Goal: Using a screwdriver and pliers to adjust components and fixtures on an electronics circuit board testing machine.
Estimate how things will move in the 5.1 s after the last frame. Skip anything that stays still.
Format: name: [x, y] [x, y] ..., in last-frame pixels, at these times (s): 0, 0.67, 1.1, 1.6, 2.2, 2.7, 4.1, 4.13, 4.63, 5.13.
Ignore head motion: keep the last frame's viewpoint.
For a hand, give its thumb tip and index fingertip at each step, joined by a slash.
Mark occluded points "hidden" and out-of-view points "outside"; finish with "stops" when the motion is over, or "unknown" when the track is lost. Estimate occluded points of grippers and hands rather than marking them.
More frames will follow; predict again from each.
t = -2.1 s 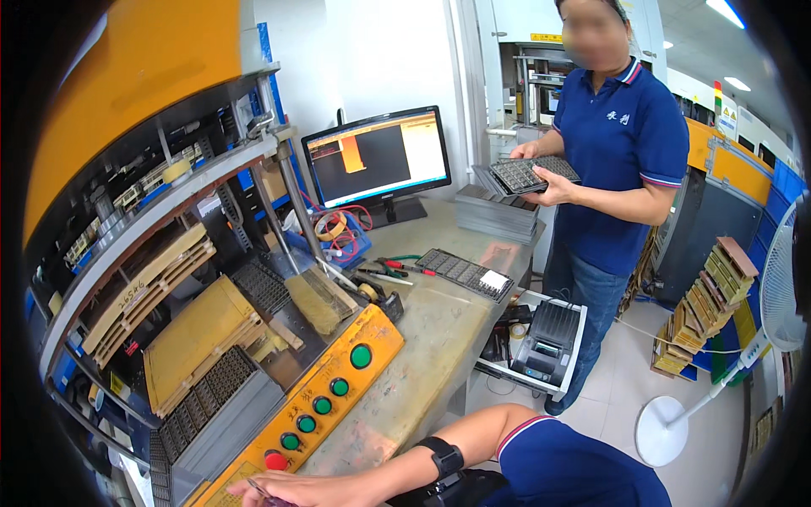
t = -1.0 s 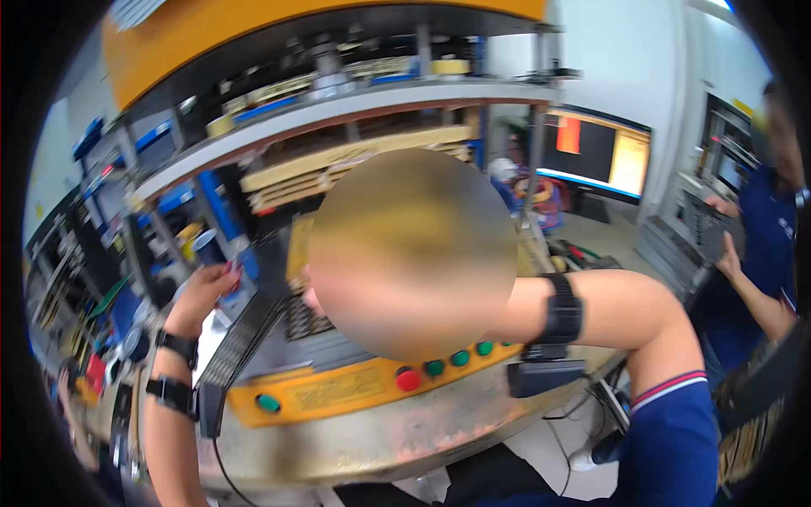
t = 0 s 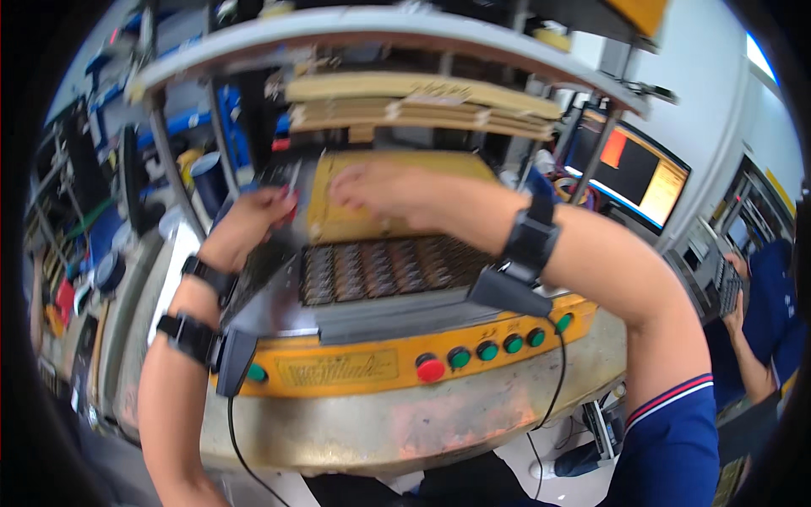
red-handled screwdriver: [290, 200] [334, 144] [354, 135] [339, 153] [356, 118] [350, 117] [351, 120] [353, 120] [357, 120] [359, 136]
left hand: [295, 199]/[294, 208] [331, 130]/[318, 127] [346, 146]/[335, 135] [322, 148]/[319, 140] [330, 152]/[332, 155] [330, 152]/[332, 154] [324, 110]/[322, 68] [325, 109]/[321, 68] [321, 109]/[319, 71] [316, 110]/[312, 70]
right hand: [330, 192]/[331, 198] [326, 131]/[326, 139] [347, 126]/[351, 135] [331, 139]/[336, 150] [347, 119]/[353, 124] [341, 115]/[345, 124] stops

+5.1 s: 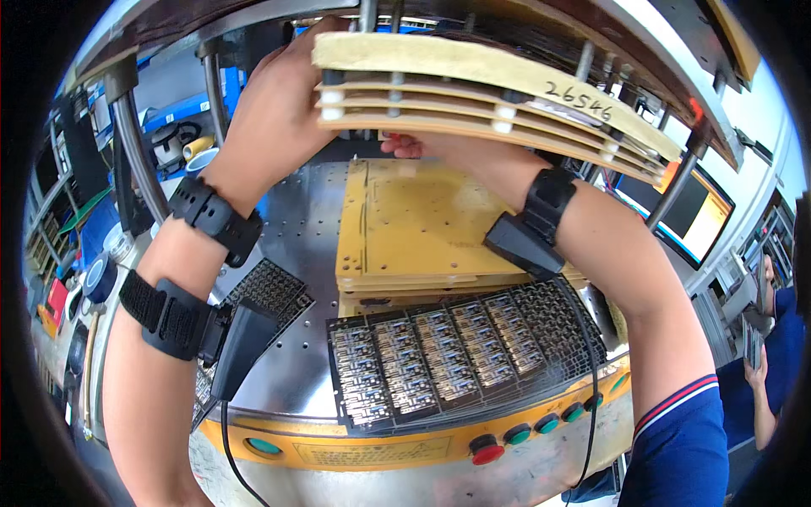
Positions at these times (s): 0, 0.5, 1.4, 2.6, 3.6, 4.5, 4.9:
red-handled screwdriver: [405, 139] [404, 139] [406, 149] [398, 120] [411, 147] [403, 142] [400, 140]
left hand: [357, 97]/[356, 36] [361, 95]/[356, 53] [343, 110]/[334, 38] [329, 93]/[344, 38] [355, 107]/[343, 34] [335, 120]/[318, 40] [360, 95]/[349, 36]
right hand: [388, 111]/[382, 119] [392, 108]/[388, 118] [410, 118]/[404, 123] [377, 123]/[380, 125] [409, 105]/[406, 113] [402, 129]/[399, 132] [385, 111]/[381, 122]

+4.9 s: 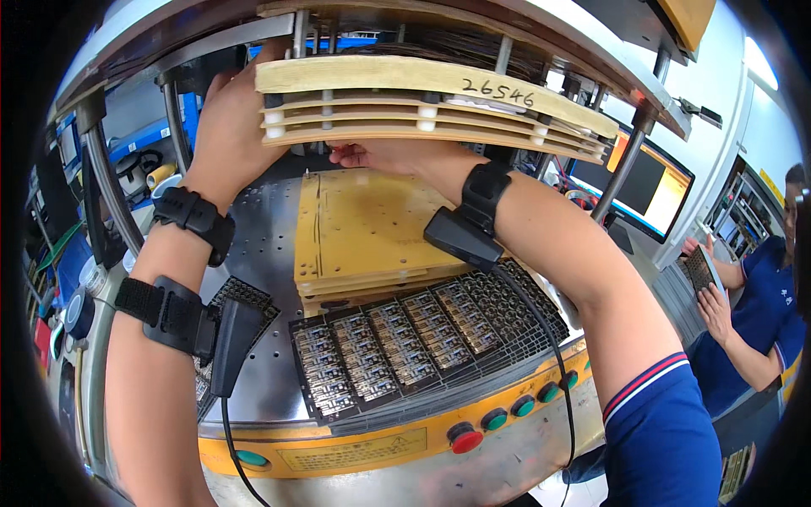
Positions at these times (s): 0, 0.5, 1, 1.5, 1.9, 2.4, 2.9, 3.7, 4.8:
red-handled screwdriver: [348, 151] [350, 155] [342, 143] [356, 162] [351, 164] [349, 148] [349, 140] [376, 132] [371, 132]
left hand: [305, 112]/[292, 57] [317, 111]/[298, 57] [296, 114]/[291, 43] [282, 128]/[263, 56] [276, 131]/[261, 60] [298, 108]/[300, 60] [285, 115]/[283, 47] [283, 114]/[276, 44] [284, 115]/[276, 44]
right hand: [332, 124]/[329, 135] [344, 114]/[333, 127] [324, 137]/[330, 138] [348, 136]/[346, 137] [338, 135]/[332, 136] [332, 134]/[331, 135] [331, 129]/[332, 136] [356, 97]/[349, 102] [369, 88]/[366, 96]

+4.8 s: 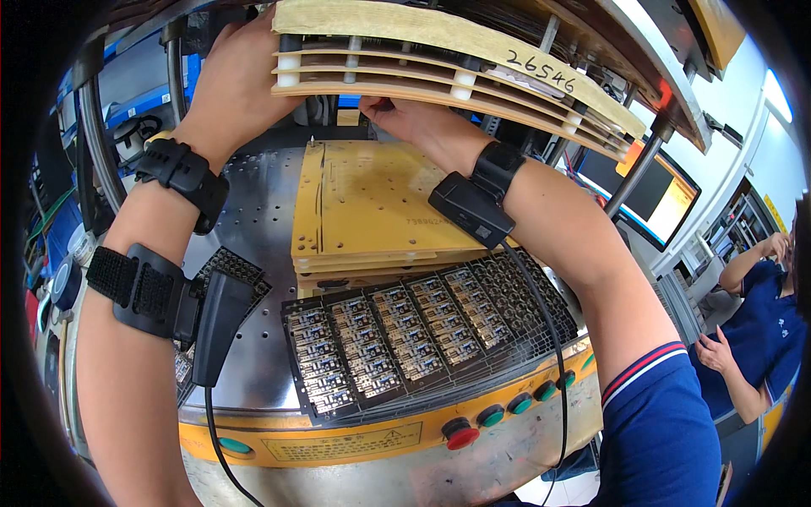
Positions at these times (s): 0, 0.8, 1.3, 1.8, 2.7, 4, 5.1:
red-handled screwdriver: [384, 104] [433, 123] [565, 184] [582, 397] [548, 353] [339, 162] [351, 154]
left hand: [296, 75]/outside [303, 75]/outside [265, 76]/[263, 44] [247, 69]/[239, 66] [302, 95]/[298, 12] [304, 88]/[316, 9] [325, 89]/[319, 11]
right hand: [387, 59]/[383, 66] [415, 81]/[401, 85] [542, 147]/[535, 157] [571, 405]/[574, 397] [553, 405]/[544, 351] [315, 181]/[325, 164] [334, 170]/[344, 168]

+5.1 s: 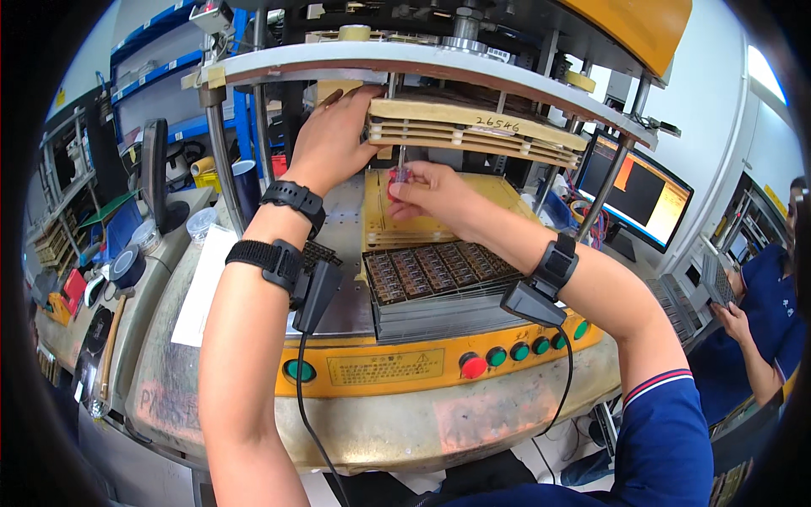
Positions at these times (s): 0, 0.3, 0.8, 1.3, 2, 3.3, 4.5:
red-handled screwdriver: [399, 176] [397, 180] [398, 181] [390, 179] [373, 178] [381, 176] [383, 178]
left hand: [383, 139]/[378, 93] [381, 142]/[372, 95] [374, 142]/[372, 94] [373, 141]/[370, 103] [340, 142]/[342, 92] [342, 142]/[342, 95] [366, 143]/[361, 98]
right hand: [390, 184]/[395, 184] [383, 193]/[385, 190] [382, 194]/[387, 189] [377, 194]/[375, 191] [365, 192]/[372, 185] [371, 194]/[379, 189] [374, 195]/[370, 193]

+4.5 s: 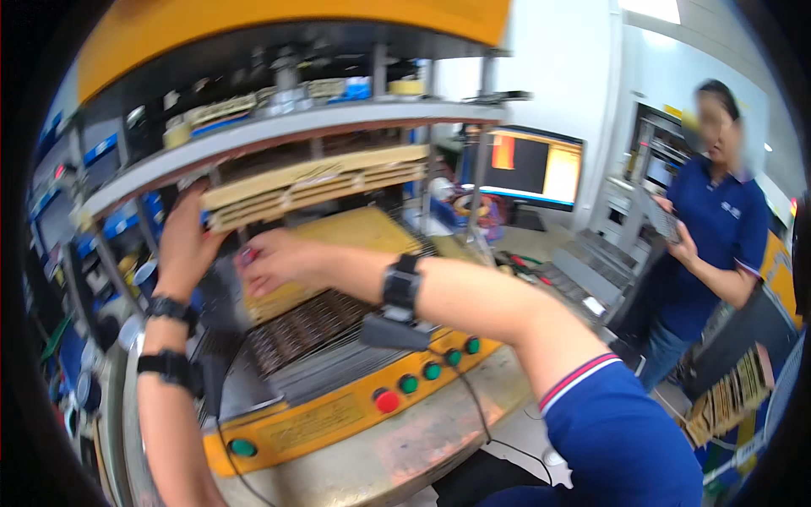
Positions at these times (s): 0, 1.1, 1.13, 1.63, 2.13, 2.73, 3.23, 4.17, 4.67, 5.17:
right hand: [243, 274]/[242, 271] [246, 276]/[252, 269] [244, 274]/[251, 269] [234, 281]/[241, 272] [240, 281]/[246, 270] [242, 278]/[249, 269] [246, 274]/[250, 267] stops

